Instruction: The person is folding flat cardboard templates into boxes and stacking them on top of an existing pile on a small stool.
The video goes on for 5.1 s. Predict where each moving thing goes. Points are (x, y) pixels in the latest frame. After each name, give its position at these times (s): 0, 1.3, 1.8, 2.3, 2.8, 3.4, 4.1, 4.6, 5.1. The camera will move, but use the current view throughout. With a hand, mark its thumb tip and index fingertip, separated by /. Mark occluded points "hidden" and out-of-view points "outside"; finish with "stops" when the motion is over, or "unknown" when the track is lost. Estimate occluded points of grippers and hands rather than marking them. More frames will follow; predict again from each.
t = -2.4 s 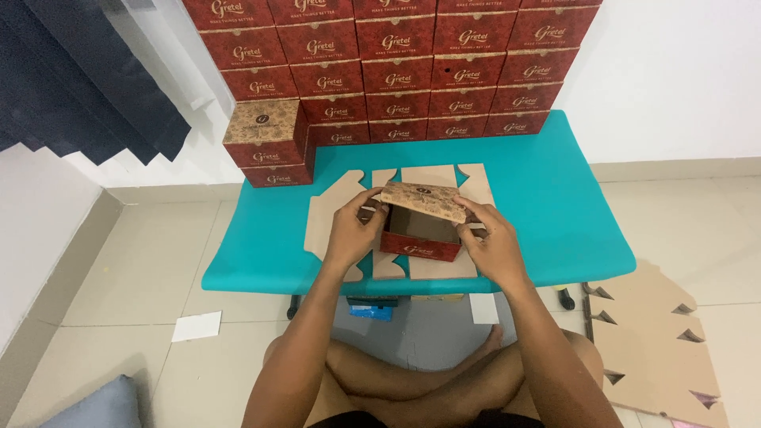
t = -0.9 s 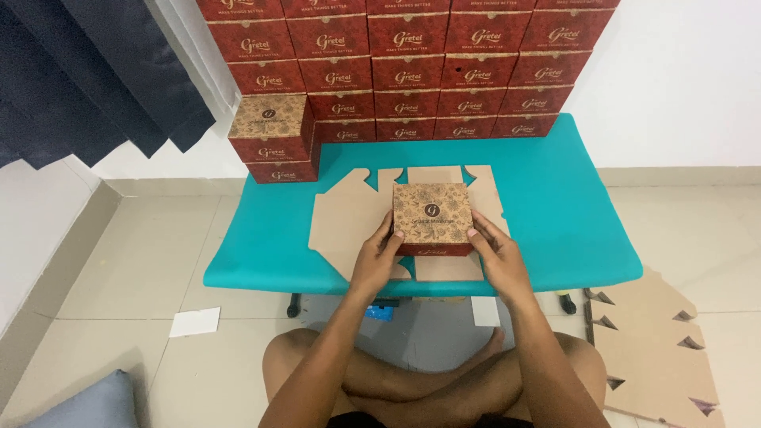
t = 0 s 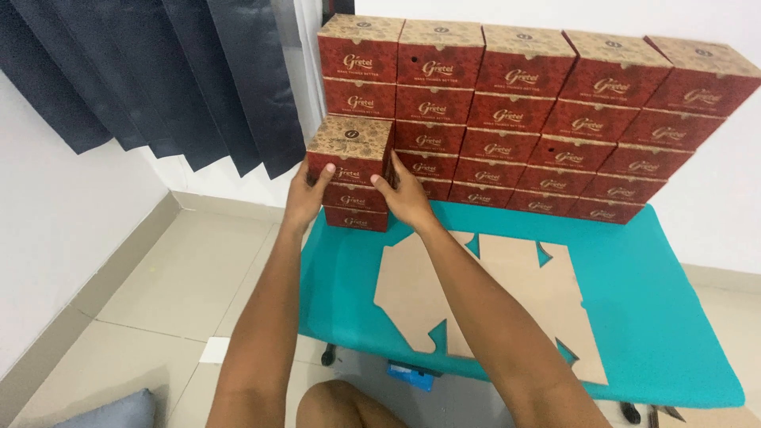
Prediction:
red cardboard box with patterned tan lid: (350, 150) (365, 152) stops
foldable cardboard box, red and tan: (485, 300) (485, 300) (485, 295) (485, 292) (485, 292) (487, 289) (493, 290) (503, 286) (498, 285)
left hand: (335, 166)/(318, 152) (423, 288)/(418, 258) (455, 346)/(452, 310) (451, 345)/(449, 311) (447, 307)/(447, 308) (455, 308)/(452, 305) (495, 305)/(499, 301) (497, 312)/(502, 307) (492, 307)/(493, 304)
right hand: (370, 176)/(389, 152) (483, 289)/(476, 261) (510, 353)/(499, 327) (518, 319)/(507, 319) (523, 316)/(511, 312) (529, 312)/(516, 304) (528, 309)/(512, 312) (539, 321)/(522, 302) (577, 354)/(571, 343)

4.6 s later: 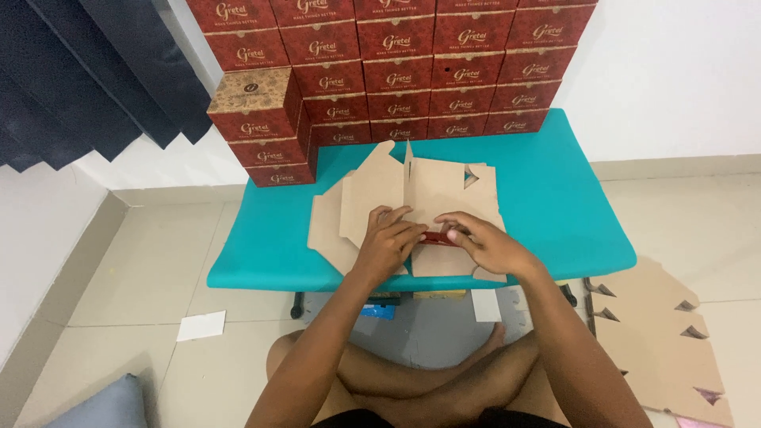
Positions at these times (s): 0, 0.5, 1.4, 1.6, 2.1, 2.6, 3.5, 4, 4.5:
foldable cardboard box, red and tan: (419, 208) (417, 210) (415, 208) (416, 207) (461, 230) (447, 205) (449, 204) (450, 206) (457, 208)
left hand: (423, 234)/(427, 229) (421, 232)/(421, 229) (421, 236)/(424, 234) (423, 235)/(424, 234) (403, 216)/(401, 201) (400, 231)/(404, 226) (399, 220)/(398, 217) (405, 225)/(403, 223) (417, 235)/(421, 234)
right hand: (454, 232)/(441, 220) (494, 254)/(489, 246) (461, 238)/(438, 225) (456, 237)/(441, 230) (420, 194)/(425, 196) (449, 275)/(428, 223) (454, 223)/(445, 223) (456, 219)/(447, 223) (460, 227)/(442, 226)

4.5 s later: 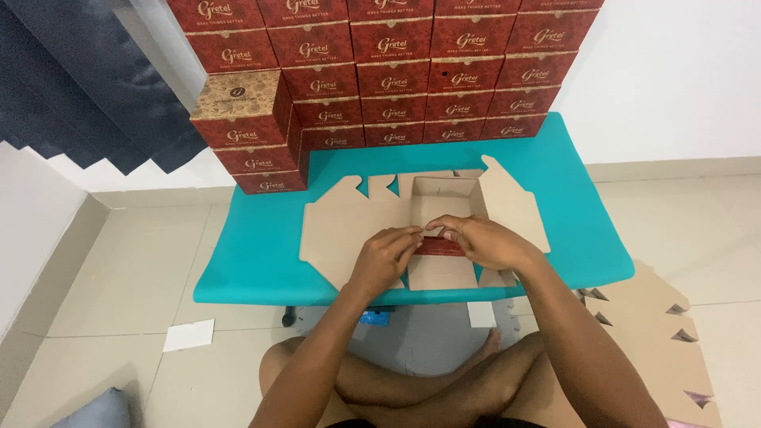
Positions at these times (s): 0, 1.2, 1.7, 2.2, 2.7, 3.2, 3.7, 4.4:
foldable cardboard box, red and tan: (455, 214) (457, 215) (457, 214) (454, 212) (455, 210) (452, 209) (424, 215) (426, 213)
left hand: (415, 242)/(418, 241) (430, 237)/(430, 234) (428, 237)/(430, 233) (425, 241)/(433, 235) (431, 243)/(440, 239) (430, 246)/(437, 240) (355, 184)/(348, 177) (373, 202)/(373, 196)
right hand: (460, 235)/(440, 233) (513, 268)/(476, 259) (471, 232)/(468, 229) (473, 221)/(467, 219) (468, 235)/(464, 236) (463, 239)/(460, 237) (490, 194)/(500, 173) (475, 190)/(473, 172)

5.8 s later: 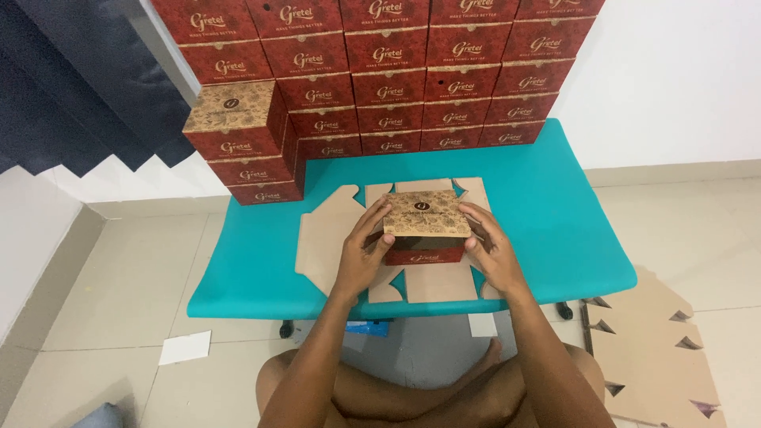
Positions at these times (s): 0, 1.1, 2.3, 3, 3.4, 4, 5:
foldable cardboard box, red and tan: (424, 226) (421, 227) (414, 188) (409, 182) (412, 171) (411, 163) (427, 174)
left hand: (396, 229)/(393, 205) (405, 224)/(380, 197) (387, 173)/(362, 150) (377, 169)/(371, 162) (400, 181)/(379, 157) (420, 195)/(381, 151) (405, 184)/(392, 167)
right hand: (462, 231)/(459, 206) (455, 225)/(463, 199) (431, 175)/(455, 142) (439, 168)/(444, 144) (437, 164)/(449, 141) (445, 165)/(466, 143) (470, 154)/(464, 148)

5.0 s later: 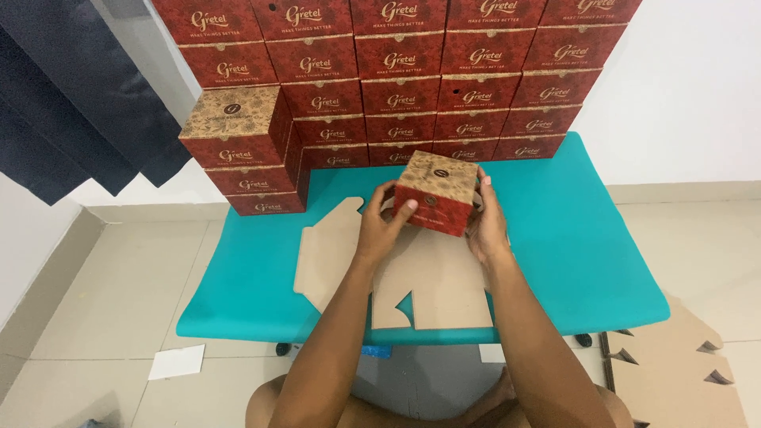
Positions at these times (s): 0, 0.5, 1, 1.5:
foldable cardboard box, red and tan: (436, 193) (418, 187) (427, 186) (424, 189)
left hand: (413, 203)/(399, 184) (375, 185)/(371, 185) (405, 199)/(385, 180) (406, 205)/(370, 172)
right hand: (485, 173)/(478, 165) (464, 185)/(463, 174) (467, 187)/(482, 174) (468, 189)/(451, 172)

